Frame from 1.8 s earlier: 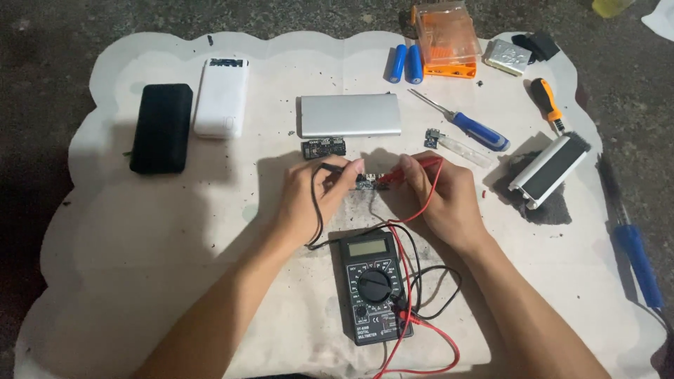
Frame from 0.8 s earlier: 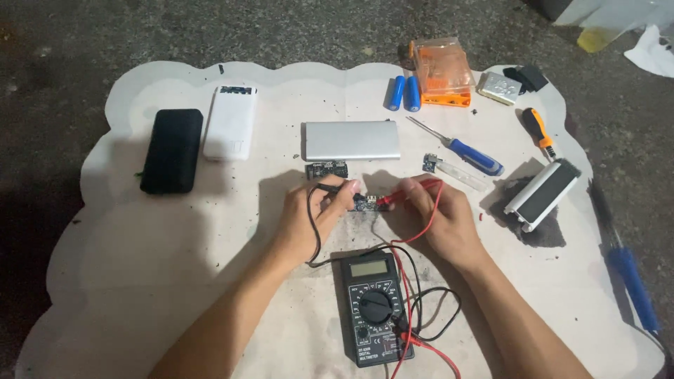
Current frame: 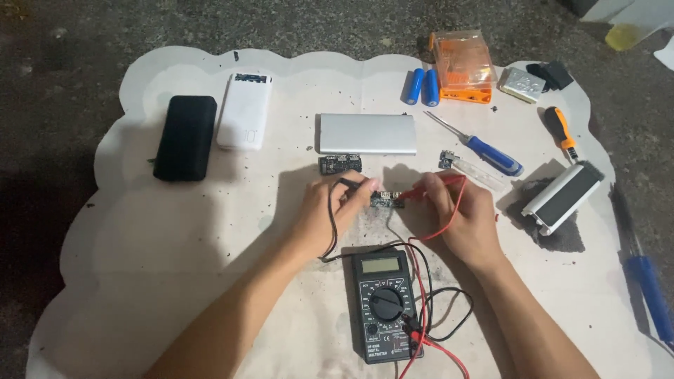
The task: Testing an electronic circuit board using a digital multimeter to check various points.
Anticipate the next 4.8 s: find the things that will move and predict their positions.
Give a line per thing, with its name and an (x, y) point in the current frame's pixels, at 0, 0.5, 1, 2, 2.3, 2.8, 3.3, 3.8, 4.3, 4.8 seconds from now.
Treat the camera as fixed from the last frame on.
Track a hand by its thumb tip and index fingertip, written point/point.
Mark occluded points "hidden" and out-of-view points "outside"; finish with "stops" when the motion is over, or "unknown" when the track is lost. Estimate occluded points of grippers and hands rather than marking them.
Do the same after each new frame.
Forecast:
black multimeter probe: (354, 185) (297, 147) (297, 144) (340, 169) (342, 170) (345, 171) (346, 171) (353, 173) (357, 177) (360, 179)
red multimeter probe: (425, 188) (438, 183) (355, 167) (432, 176) (431, 178) (428, 176) (430, 174) (443, 159) (428, 167) (422, 169)
black circuit board: (340, 163) (340, 163) (336, 160) (386, 183) stops
left hand: (371, 185)/(369, 199) (292, 129)/(315, 148) (292, 124)/(314, 144) (347, 156)/(357, 172) (349, 157)/(357, 173) (356, 159)/(359, 178) (357, 159)/(357, 182) (366, 167)/(373, 173) (374, 174)/(377, 171) (375, 176)/(380, 173)
right hand: (426, 173)/(420, 192) (444, 167)/(433, 191) (356, 172)/(352, 156) (402, 196)/(406, 172) (400, 189)/(404, 170) (399, 190)/(397, 175) (412, 175)/(404, 167) (445, 132)/(420, 163) (412, 154)/(407, 173) (408, 157)/(403, 171)

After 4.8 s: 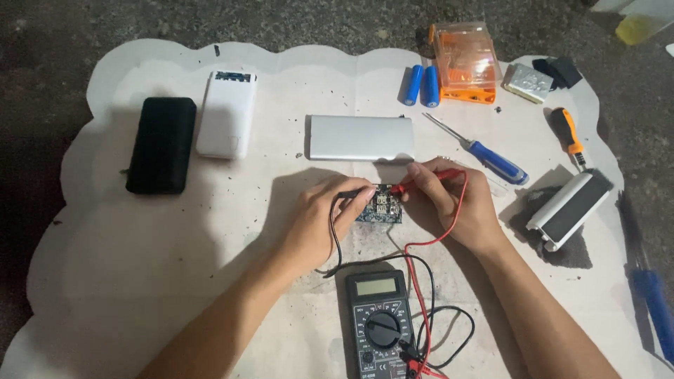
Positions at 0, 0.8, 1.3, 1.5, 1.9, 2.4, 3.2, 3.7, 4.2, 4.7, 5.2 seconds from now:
black multimeter probe: (354, 194) (338, 184) (338, 184) (337, 184) (339, 185) (337, 187) stops
red multimeter probe: (421, 181) (424, 181) (425, 182) (424, 183) (425, 183) (428, 179) (431, 178) (442, 176) stops
left hand: (370, 190)/(375, 187) (357, 182)/(359, 185) (358, 179)/(358, 181) (357, 181)/(357, 184) (358, 181)/(358, 184) (355, 184)/(356, 188) (347, 176)/(348, 186) (355, 181)/(352, 194) stops
right hand: (406, 168)/(400, 182) (409, 168)/(401, 184) (409, 170)/(403, 184) (407, 169)/(402, 185) (411, 169)/(404, 184) (407, 167)/(402, 179) (417, 164)/(409, 178) (429, 156)/(422, 179) (430, 157)/(424, 180) (434, 157)/(427, 178) (424, 159)/(419, 180)

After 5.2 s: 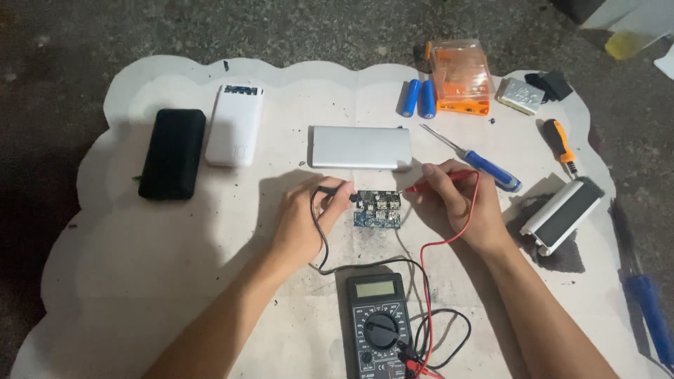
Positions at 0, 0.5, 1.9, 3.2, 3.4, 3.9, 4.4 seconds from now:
black multimeter probe: (334, 192) (333, 194) (330, 193) (348, 198) (362, 198) (368, 195) (365, 189)
left hand: (353, 189)/(353, 198) (353, 189)/(351, 197) (345, 188)/(345, 200) (367, 195)/(368, 195) (380, 195)/(381, 195) (387, 190)/(386, 195) (383, 184)/(383, 192)

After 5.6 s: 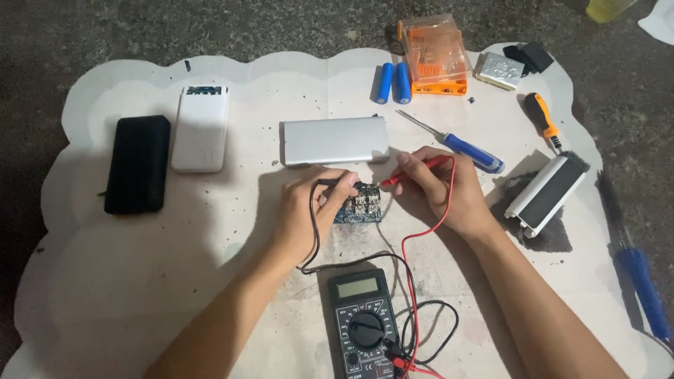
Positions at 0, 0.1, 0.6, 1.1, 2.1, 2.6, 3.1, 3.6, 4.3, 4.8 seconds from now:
left hand: (354, 177)/(359, 183) (356, 177)/(360, 184) (358, 179)/(360, 184) (357, 178)/(359, 188) (358, 182)/(358, 190) (355, 179)/(354, 191) stops
right hand: (392, 158)/(387, 178) (391, 157)/(386, 178) (386, 163)/(383, 180) (393, 161)/(387, 178) (392, 162)/(386, 180) (391, 163)/(385, 177) (386, 167)/(381, 177) stops

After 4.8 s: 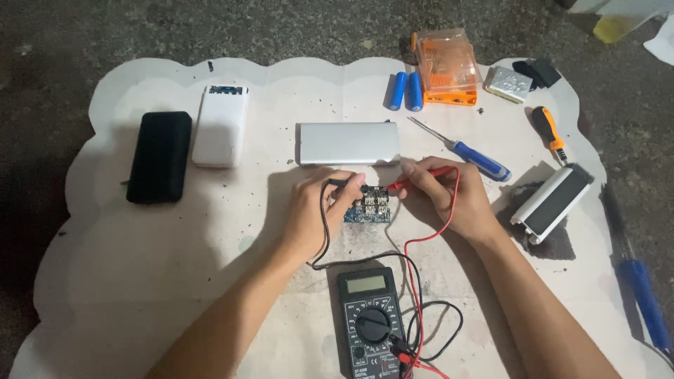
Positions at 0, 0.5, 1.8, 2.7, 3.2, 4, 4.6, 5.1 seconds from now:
left hand: (365, 179)/(363, 193) (362, 178)/(361, 193) (365, 182)/(363, 194) (363, 183)/(362, 194) (359, 183)/(360, 194) (361, 186)/(362, 192) (360, 189)/(356, 208) (363, 188)/(354, 209)

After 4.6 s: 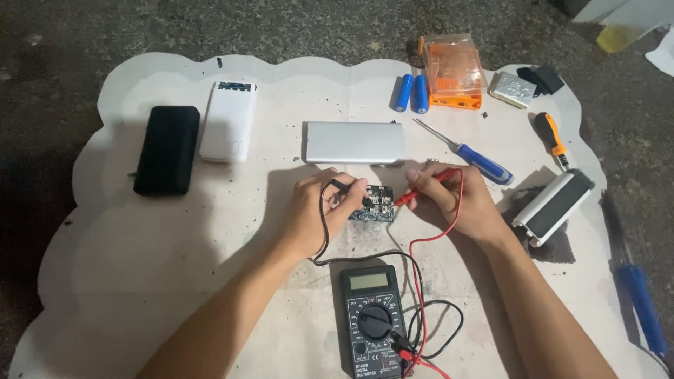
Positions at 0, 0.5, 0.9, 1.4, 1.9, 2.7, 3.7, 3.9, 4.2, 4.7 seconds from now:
left hand: (366, 187)/(361, 206) (368, 187)/(359, 208) (369, 188)/(359, 207) (368, 187)/(360, 208) (368, 188)/(359, 209) (360, 179)/(360, 199) (368, 188)/(367, 205) (369, 190)/(368, 206) (369, 191)/(366, 206) (356, 178)/(354, 195)
right hand: (407, 176)/(403, 194) (405, 177)/(403, 193) (405, 178)/(402, 193) (405, 177)/(401, 191) (403, 178)/(402, 194) (405, 180)/(402, 193) (398, 193)/(397, 204) (399, 191)/(398, 203) (406, 185)/(404, 200) (406, 186)/(405, 198)

